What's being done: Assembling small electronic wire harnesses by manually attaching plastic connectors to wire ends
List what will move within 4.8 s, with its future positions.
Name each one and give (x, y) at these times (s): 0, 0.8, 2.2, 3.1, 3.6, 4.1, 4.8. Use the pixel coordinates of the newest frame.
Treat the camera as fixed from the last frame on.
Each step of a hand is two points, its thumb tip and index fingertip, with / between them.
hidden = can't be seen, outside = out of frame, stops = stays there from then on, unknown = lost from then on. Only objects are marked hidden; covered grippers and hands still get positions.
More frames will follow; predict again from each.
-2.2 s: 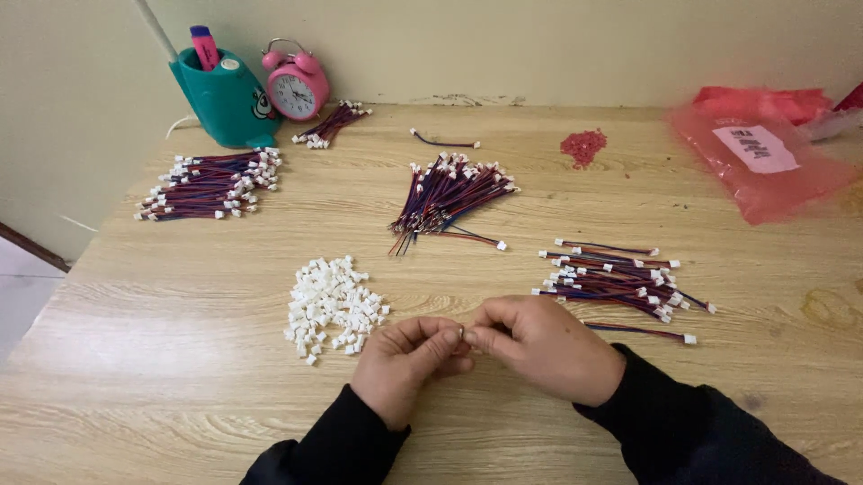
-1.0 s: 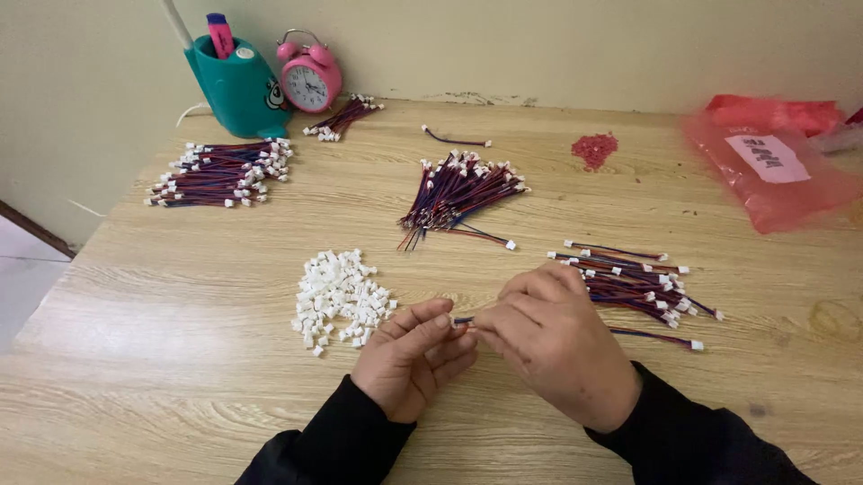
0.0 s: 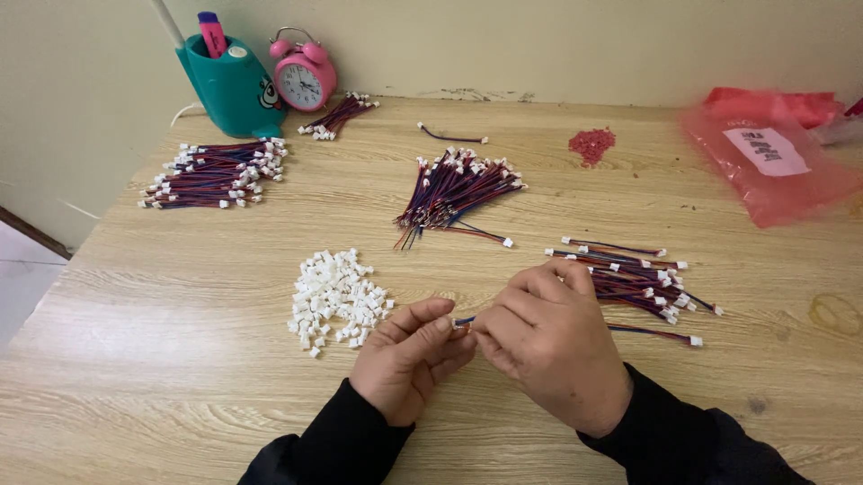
red and blue wire harness: (471, 322) (487, 313) hidden hidden hidden hidden hidden
red and blue wire harness: (475, 232) (475, 232) (477, 309) (463, 308) (460, 307) (461, 312) (487, 345)
small white plastic connector: (452, 323) (472, 316) hidden hidden hidden hidden hidden
left hand: (448, 327)/(446, 309) (456, 322)/(460, 309) (491, 327)/(485, 280) (450, 318)/(454, 325) (439, 316)/(444, 308) (436, 314)/(440, 324) (359, 290)/(363, 284)
right hand: (472, 319)/(484, 332) (484, 321)/(496, 322) (505, 320)/(501, 281) (456, 322)/(462, 301) (467, 309)/(484, 323) (469, 307)/(469, 315) (461, 342)/(467, 352)

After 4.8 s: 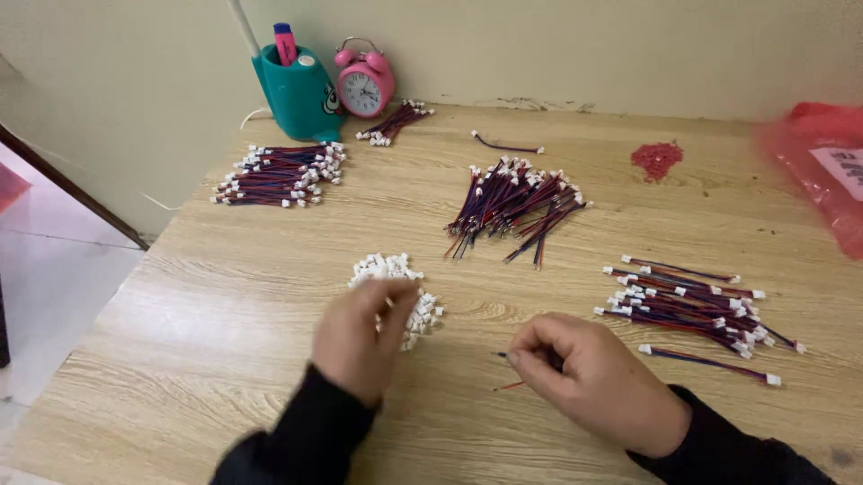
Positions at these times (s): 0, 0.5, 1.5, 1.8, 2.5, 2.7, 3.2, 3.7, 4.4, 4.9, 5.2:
red and blue wire harness: (542, 364) (549, 361) (552, 361) (552, 363) (546, 355) (546, 355) (558, 354) (559, 363) stops
left hand: (413, 297)/(417, 291) (445, 300)/(438, 307) (510, 355)/(512, 348) (512, 351)/(514, 354) (507, 343)/(511, 338) (510, 344)/(512, 340) (501, 350)/(504, 332) (495, 346)/(506, 336) (501, 351)/(514, 344) (504, 355)/(515, 349) (503, 355)/(514, 351)
right hand: (514, 358)/(520, 369) (516, 352)/(523, 367) (534, 350)/(538, 364) (528, 356)/(534, 368) (532, 341)/(533, 355) (529, 343)/(532, 355) (535, 341)/(539, 355) (536, 352)/(548, 366) (539, 356)/(549, 365) (543, 359)/(554, 371) (536, 362)/(547, 374)

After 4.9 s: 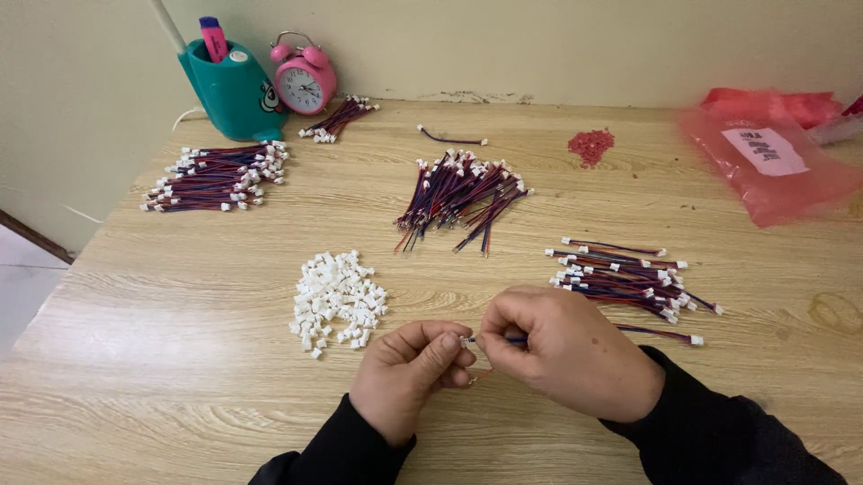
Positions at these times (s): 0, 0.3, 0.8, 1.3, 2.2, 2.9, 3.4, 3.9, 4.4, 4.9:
red and blue wire harness: (510, 342) (507, 342) (499, 339) (490, 330) (479, 326) (480, 333) (533, 308) hidden hidden hidden
small white plastic connector: (464, 338) (463, 340) (467, 332) (452, 321) (456, 327) (465, 332) (509, 313) hidden hidden hidden
left hand: (455, 341)/(465, 335) (454, 341)/(464, 337) (461, 332)/(470, 334) (445, 317)/(444, 297) (451, 323)/(453, 307) (459, 330)/(458, 313) (473, 315)/(477, 301) (459, 325)/(467, 306) (460, 331)/(469, 315) (439, 301)/(429, 257)
right hand: (488, 340)/(498, 350) (482, 343)/(492, 354) (472, 337)/(477, 350) (471, 348)/(471, 341) (486, 329)/(490, 334) (483, 333)/(491, 344) (528, 320)/(529, 312) (550, 214)/(557, 216) (515, 199)/(511, 189) (528, 214)/(523, 211)

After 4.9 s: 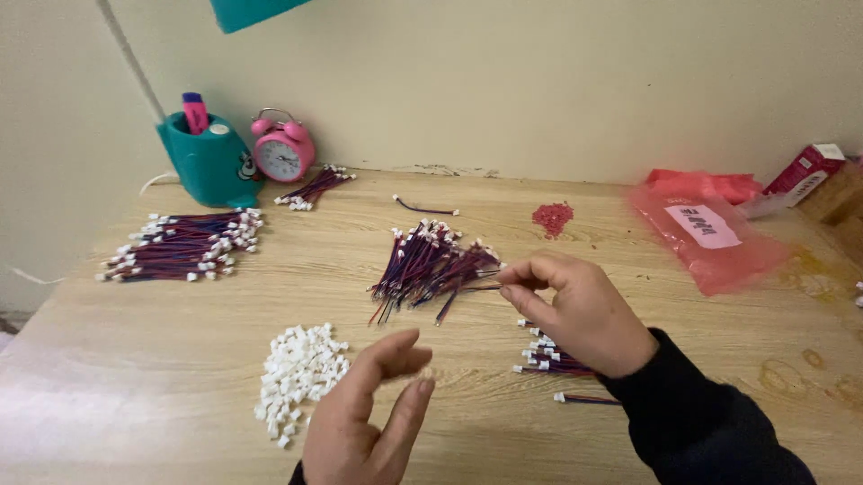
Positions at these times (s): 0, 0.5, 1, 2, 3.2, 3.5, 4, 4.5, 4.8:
red and blue wire harness: (475, 288) (479, 343) (487, 379) (448, 391) (453, 401) stops
left hand: (424, 384)/(414, 337) (459, 385)/(444, 337) (431, 398)/(435, 404) (431, 394)/(434, 393) (420, 401)/(431, 400) (419, 399)/(425, 397) (421, 403)/(430, 405) (417, 401)/(427, 397) (413, 399)/(421, 394)
right hand: (507, 291)/(502, 287) (508, 339)/(500, 333) (541, 367)/(539, 359) (455, 396)/(468, 407) (448, 400)/(457, 416) (449, 402)/(454, 415) (442, 405)/(452, 420) stops

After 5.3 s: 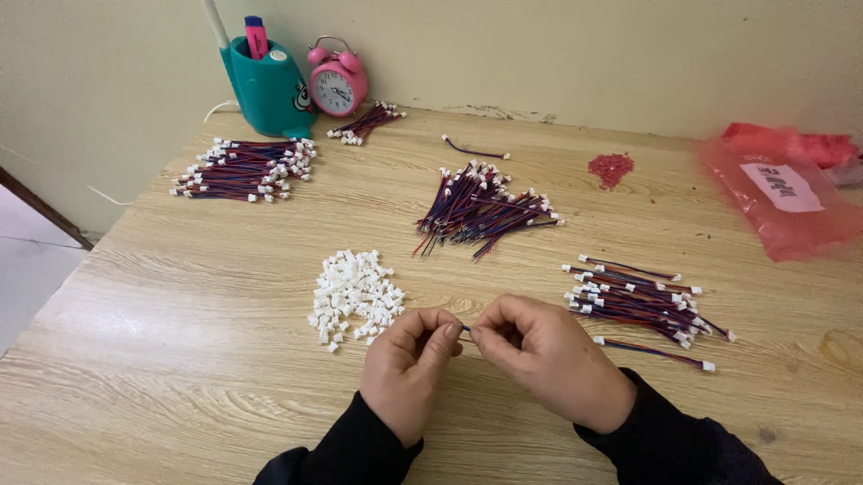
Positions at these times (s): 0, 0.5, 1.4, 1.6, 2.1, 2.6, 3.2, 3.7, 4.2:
red and blue wire harness: (485, 333) (486, 332) (486, 346) (499, 349) (499, 362) (496, 349) (518, 319) (513, 315) (508, 311)
left hand: (455, 329)/(459, 328) (450, 324)/(457, 320) (455, 340)/(460, 349) (402, 311)/(405, 301) (332, 352)/(329, 336) (349, 331)/(341, 336) (470, 291)/(474, 280) (470, 305)/(474, 294) (469, 309)/(468, 296)
right hand: (478, 332)/(481, 345) (481, 330)/(486, 348) (482, 349)/(486, 363) (489, 345)/(488, 355) (486, 358)/(496, 373) (481, 343)/(489, 357) (503, 311)/(515, 324) stops

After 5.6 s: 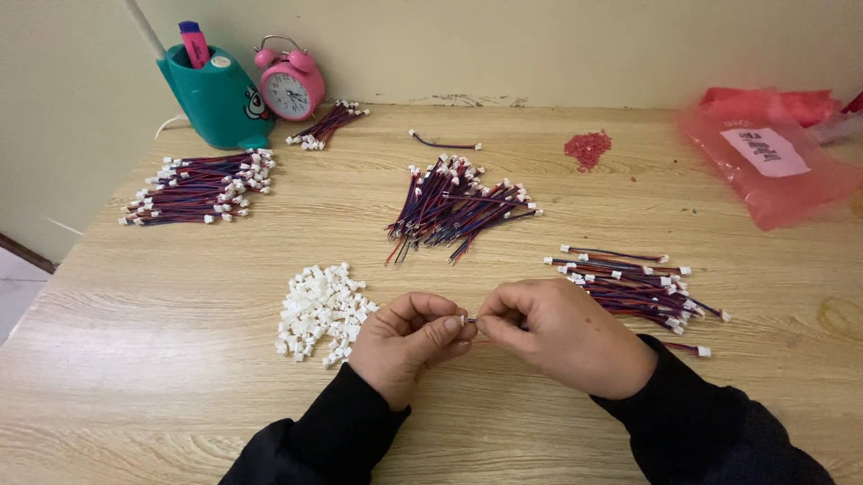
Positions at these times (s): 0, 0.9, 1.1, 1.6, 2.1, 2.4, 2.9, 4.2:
red and blue wire harness: (491, 322) (484, 315) (483, 317) (474, 313) (475, 314) (474, 315) (472, 311) hidden
left hand: (454, 324)/(449, 313) (449, 317)/(451, 305) (444, 314)/(449, 300) (446, 314)/(451, 304) (445, 315)/(450, 307) (450, 317)/(455, 308) (445, 311)/(449, 302) (472, 325)/(475, 308)
right hand: (485, 324)/(487, 336) (471, 318)/(470, 330) (466, 331)/(472, 335) (478, 319)/(492, 324) (479, 317)/(492, 324) (480, 316)/(496, 327) (468, 316)/(479, 324) (514, 212)/(523, 201)

